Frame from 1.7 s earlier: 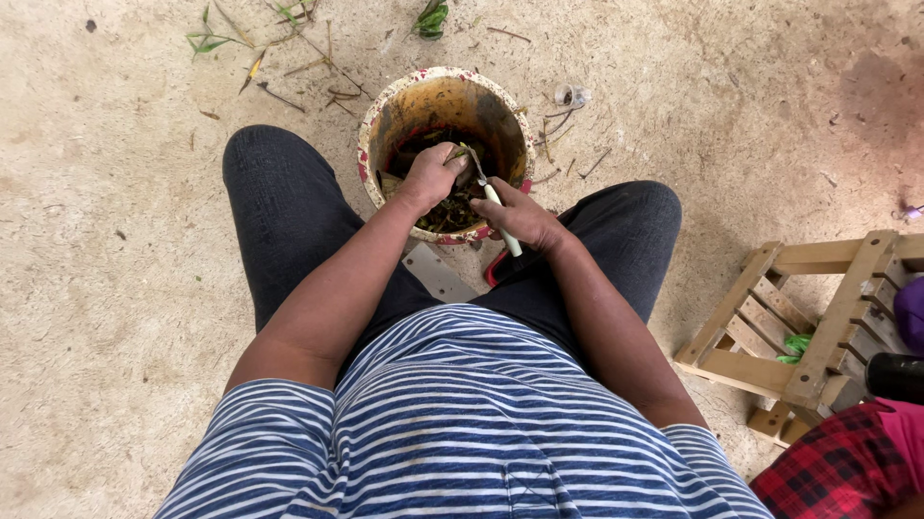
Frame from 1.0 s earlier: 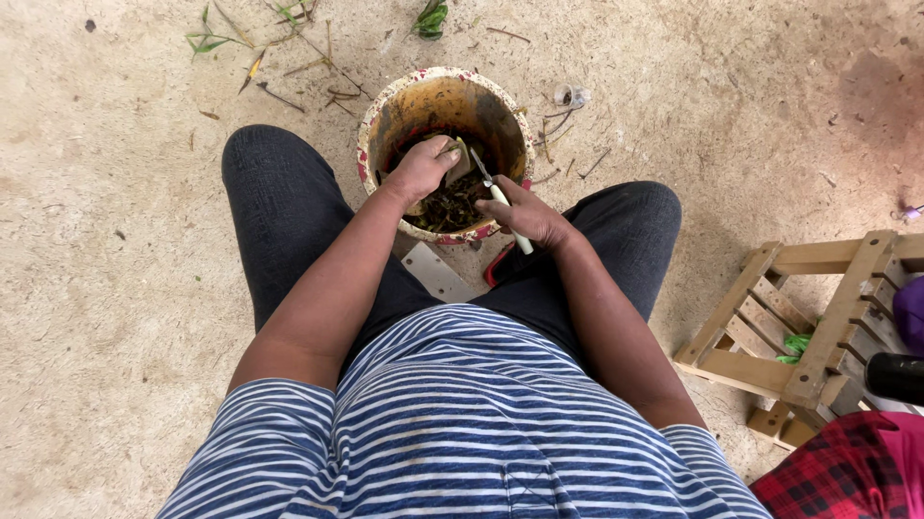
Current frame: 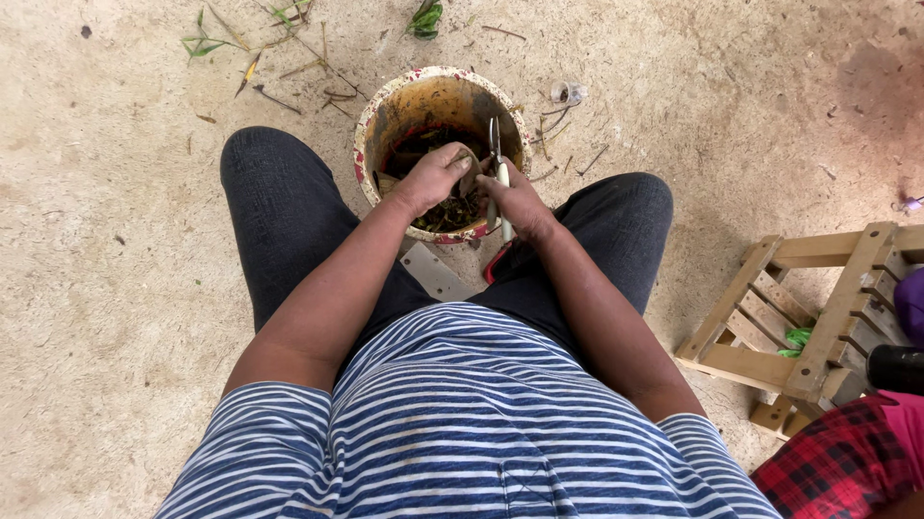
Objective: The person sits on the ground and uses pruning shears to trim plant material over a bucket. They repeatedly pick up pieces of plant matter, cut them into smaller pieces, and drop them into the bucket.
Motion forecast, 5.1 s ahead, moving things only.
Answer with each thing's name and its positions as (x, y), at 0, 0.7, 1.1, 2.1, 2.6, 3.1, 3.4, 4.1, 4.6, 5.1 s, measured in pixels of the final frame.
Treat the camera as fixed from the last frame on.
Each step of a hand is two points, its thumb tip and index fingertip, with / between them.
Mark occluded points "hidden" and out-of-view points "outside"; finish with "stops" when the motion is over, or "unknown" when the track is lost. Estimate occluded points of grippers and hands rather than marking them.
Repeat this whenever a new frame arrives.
white-handled pruning shears: (500, 161) (515, 155) (502, 153) (480, 182) (484, 175) (480, 180) (481, 176) (477, 188) (486, 180) (481, 179)
small bunch of green-brown leaves: (466, 166) (486, 163) (471, 153) (457, 159) (449, 148) (454, 156) (453, 155) (457, 162) (447, 148) (458, 158)
left hand: (470, 160)/(476, 164) (481, 167)/(493, 163) (470, 160)/(472, 146) (458, 159)/(460, 152) (447, 146)/(446, 136) (458, 156)/(459, 151) (453, 152)/(453, 145) (458, 163)/(458, 154) (448, 147)/(449, 139) (462, 157)/(460, 153)
right hand: (477, 176)/(477, 168) (491, 170)/(486, 168) (485, 160)/(485, 157) (465, 195)/(482, 167) (475, 178)/(478, 185) (469, 180)/(470, 192) (467, 179)/(485, 166) (465, 199)/(486, 181) (478, 186)/(483, 197) (471, 183)/(471, 192)

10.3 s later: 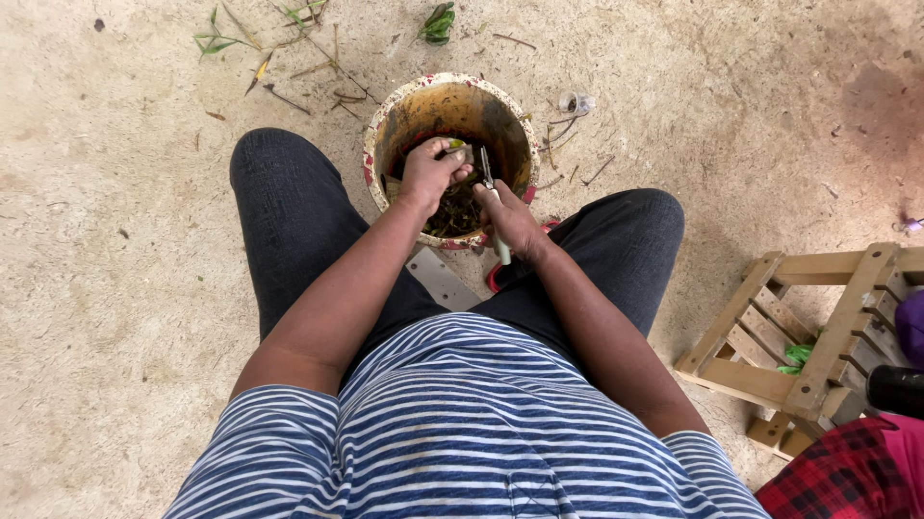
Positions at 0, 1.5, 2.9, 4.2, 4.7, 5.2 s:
small bunch of green-brown leaves: (458, 151) (460, 154) (467, 164) (465, 156) (466, 163) (475, 167)

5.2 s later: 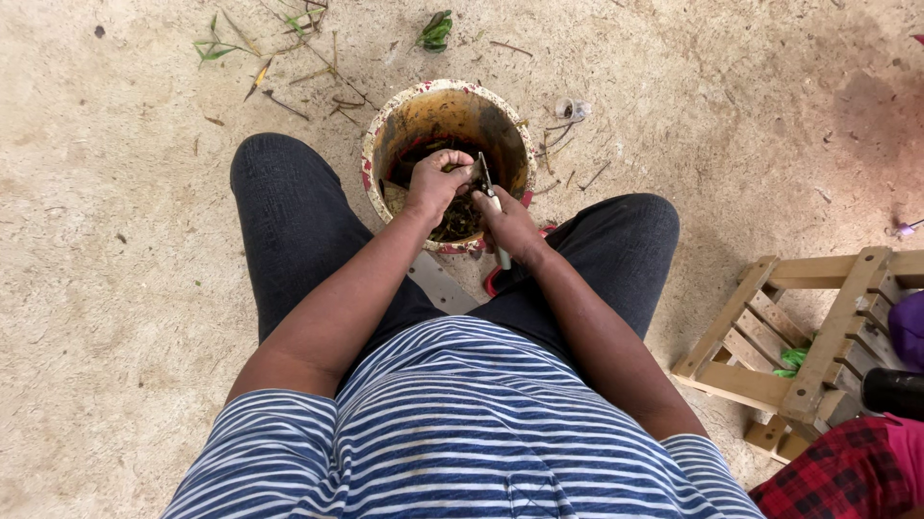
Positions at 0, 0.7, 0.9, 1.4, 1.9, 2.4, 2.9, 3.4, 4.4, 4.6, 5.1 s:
white-handled pruning shears: (491, 193) (489, 191) (493, 189) (487, 193) (481, 197) (490, 196) (488, 190) (518, 189) (508, 176) stops
small bunch of green-brown leaves: (474, 172) (474, 174) (473, 169) (472, 169) (469, 168) (455, 168) (450, 159) hidden hidden hidden hidden
left hand: (470, 169)/(470, 163) (472, 170)/(473, 164) (465, 166)/(464, 161) (470, 167)/(470, 161) (466, 165)/(466, 162) (461, 168)/(459, 160) (458, 162)/(455, 155) (438, 234)/(426, 196) (414, 229)/(426, 179) (416, 244)/(423, 194) (418, 206)/(428, 187)
right hand: (476, 196)/(479, 198) (474, 194)/(475, 199) (475, 192)/(481, 197) (472, 199)/(476, 207) (465, 202)/(470, 208) (472, 198)/(483, 200) (473, 200)/(489, 185) (504, 196)/(512, 187) (491, 186)/(510, 163) (489, 191)/(506, 164) (495, 189)/(515, 161)

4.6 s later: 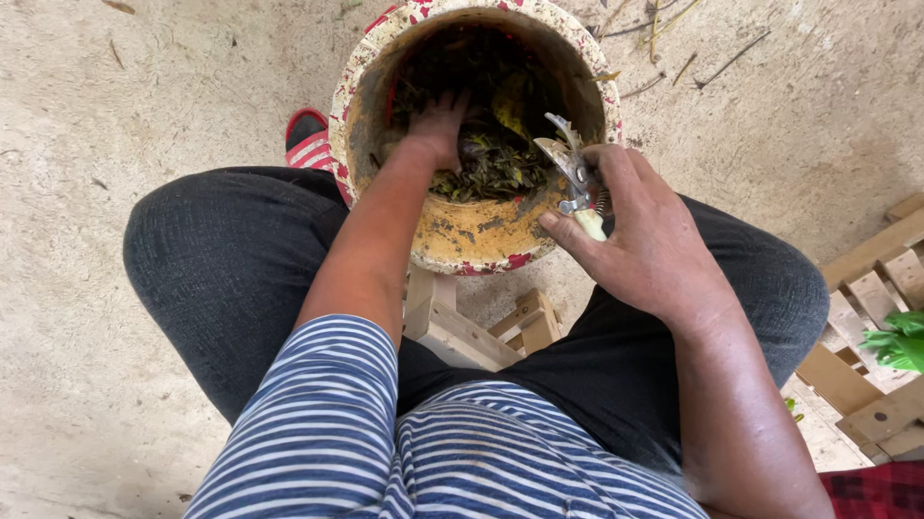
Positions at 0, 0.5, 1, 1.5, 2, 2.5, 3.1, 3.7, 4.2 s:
white-handled pruning shears: (577, 195) (587, 189) (590, 194) (583, 194) (577, 197) (580, 201) (579, 195) (592, 189) (662, 186)
bunch of large brown leaves with stems: hidden hidden (441, 247) (431, 215) (431, 215) (445, 173) (457, 181) (507, 423) (442, 502)
left hand: (455, 171)/(467, 90) (454, 129)/(470, 95) (453, 173)/(441, 134) (476, 189)/(491, 159) (492, 86)/(488, 96) (433, 114)/(432, 110) (459, 158)/(458, 139) (497, 222)/(502, 194) (475, 176)/(476, 148)
right hand: (545, 222)/(584, 156) (557, 214)/(602, 149) (561, 218)/(609, 173) (553, 218)/(603, 158) (549, 224)/(599, 157) (549, 226)/(600, 161) (553, 222)/(596, 164) (567, 209)/(606, 163) (629, 191)/(664, 156)

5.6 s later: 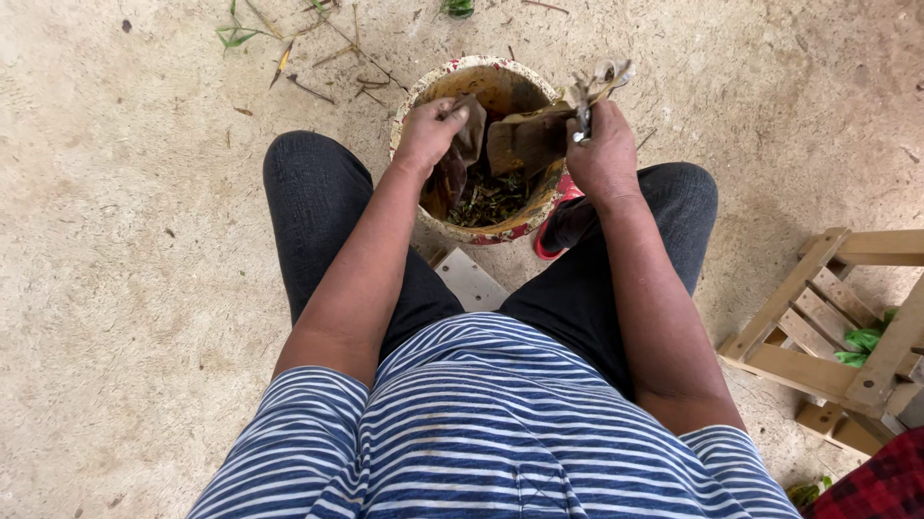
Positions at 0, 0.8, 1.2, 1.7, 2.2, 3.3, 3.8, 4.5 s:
white-handled pruning shears: (582, 118) (554, 141) (526, 167) (497, 160) (503, 151) (584, 152) (546, 149) (520, 140)
bunch of large brown leaves with stems: (498, 144) (493, 162) (496, 183) (481, 192) (484, 183) (549, 137) (533, 134) (511, 167)
left hand: (464, 113)/(467, 114) (444, 94)/(442, 95) (456, 94)/(458, 102) (466, 92)/(498, 114) (470, 94)/(498, 115) (487, 197)/(476, 179) (475, 163)/(475, 163) (502, 139)/(507, 125)
right hand: (572, 126)/(586, 113) (552, 148)/(555, 132) (527, 182)/(520, 162) (499, 174)/(486, 138) (499, 160)/(498, 130) (577, 154)/(585, 130) (549, 164)/(544, 126) (527, 159)/(521, 123)

